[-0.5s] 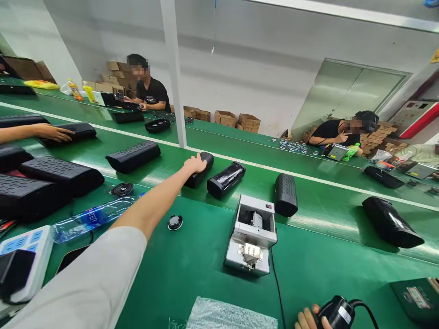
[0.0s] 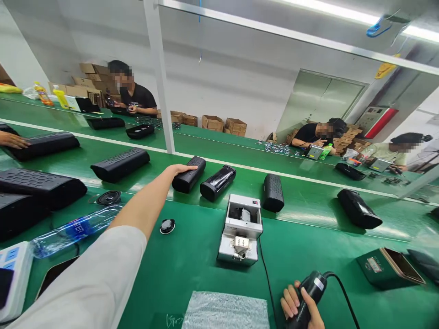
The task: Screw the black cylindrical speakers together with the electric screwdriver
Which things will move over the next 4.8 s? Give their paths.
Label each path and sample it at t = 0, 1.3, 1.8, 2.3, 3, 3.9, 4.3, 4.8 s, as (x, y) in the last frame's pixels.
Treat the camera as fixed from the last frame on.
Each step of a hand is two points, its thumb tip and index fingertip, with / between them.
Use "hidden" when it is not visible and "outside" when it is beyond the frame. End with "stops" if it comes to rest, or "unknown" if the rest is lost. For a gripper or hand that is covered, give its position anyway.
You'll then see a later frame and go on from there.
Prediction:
black cylindrical speaker: hidden outside outside outside outside outside (240, 295) outside
black corded electric screwdriver: (307, 302) outside outside outside outside outside outside outside
right hand: (300, 284)/(294, 289) outside unknown

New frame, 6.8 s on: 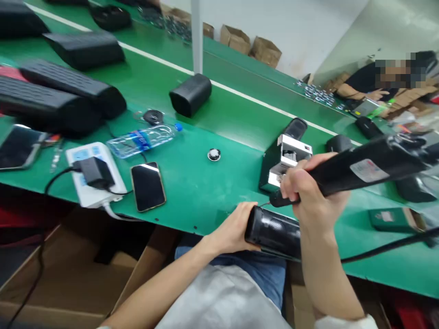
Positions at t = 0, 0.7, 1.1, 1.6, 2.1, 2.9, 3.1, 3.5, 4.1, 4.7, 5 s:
black corded electric screwdriver: (340, 174) (349, 183) (355, 171) (437, 160) (426, 173) (384, 185) (379, 187) (382, 186) (417, 144) outside outside
left hand: (260, 254)/(258, 205) (262, 254)/(259, 205) (259, 245)/(260, 204) (257, 242)/(257, 202) (258, 243)/(258, 201) (256, 244)/(257, 204) (258, 244)/(258, 203) (258, 244)/(259, 202) (258, 243)/(257, 202) stops
right hand: (289, 166)/(305, 169) (294, 177)/(311, 179) (300, 176)/(305, 173) (396, 134)/(388, 148) (385, 147)/(392, 155) (315, 182)/(325, 185) (315, 184)/(324, 189) (328, 184)/(347, 179) (386, 130)/(367, 133) outside (422, 191)/outside

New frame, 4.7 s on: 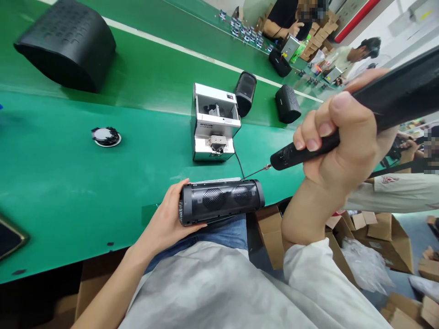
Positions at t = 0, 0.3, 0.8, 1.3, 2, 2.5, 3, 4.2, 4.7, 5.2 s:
black corded electric screwdriver: (360, 117) (362, 119) (329, 137) (355, 134) (310, 40) (289, 64) (409, 119) hidden hidden (412, 176)
left hand: (205, 218)/(191, 181) (204, 217)/(190, 181) (203, 218)/(189, 183) (205, 219)/(191, 182) (205, 218)/(191, 181) (205, 219)/(190, 180) (204, 218)/(190, 180) (205, 218)/(192, 179) (219, 215)/(226, 201) (208, 222)/(192, 176)
right hand: (332, 92)/(355, 92) (315, 113)/(335, 108) (283, 144)/(297, 141) (330, 128)/(340, 118) (284, 29)/(270, 53) (247, 49)/(259, 59) (374, 88)/(393, 94) unknown

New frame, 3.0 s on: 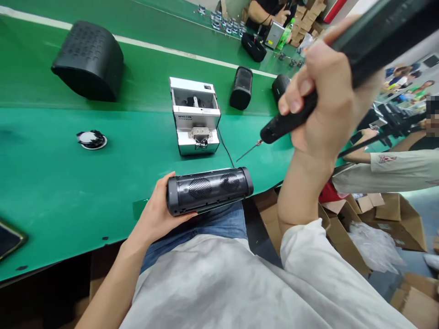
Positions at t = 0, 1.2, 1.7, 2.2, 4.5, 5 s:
black corded electric screwdriver: (343, 69) hidden hidden (349, 124) (295, 112) (386, 39)
left hand: (195, 208)/(176, 173) (195, 208)/(178, 172) (204, 202)/(207, 186) (197, 212)/(174, 168) unknown

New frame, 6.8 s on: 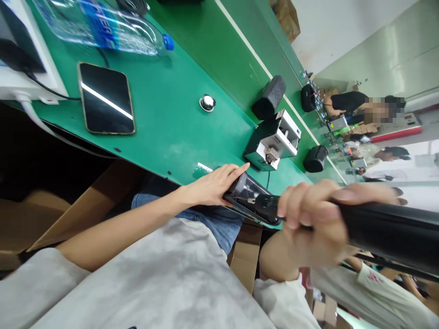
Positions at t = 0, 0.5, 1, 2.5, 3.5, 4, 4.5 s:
black cylindrical speaker: (252, 198) (252, 200) (251, 197) (256, 198) (256, 198) (249, 196) (244, 194)
black corded electric screwdriver: (357, 224) (333, 211) outside (379, 140) (408, 278) (366, 247) (341, 238)
left hand: (230, 205)/(250, 164) (230, 207)/(248, 169) (229, 202)/(249, 166) (229, 202)/(249, 163) (231, 205)/(248, 162) (226, 196)/(246, 166) (226, 194)/(242, 166)
right hand: (317, 196)/(350, 205) (300, 197)/(324, 199) outside (390, 111)/(374, 128) outside (316, 228)/(333, 222) (303, 230)/(307, 211)

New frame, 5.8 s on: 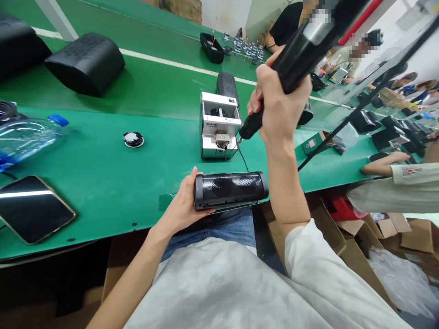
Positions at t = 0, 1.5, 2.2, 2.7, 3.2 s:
black cylindrical speaker: (230, 190) (217, 192) (230, 189) (229, 189) (226, 188)
black corded electric screwdriver: (292, 66) hidden (287, 45) (267, 56) outside
left hand: (212, 206)/(195, 166) (205, 199)/(190, 170) (209, 205)/(196, 168) (210, 205)/(196, 167) (212, 204)/(192, 166)

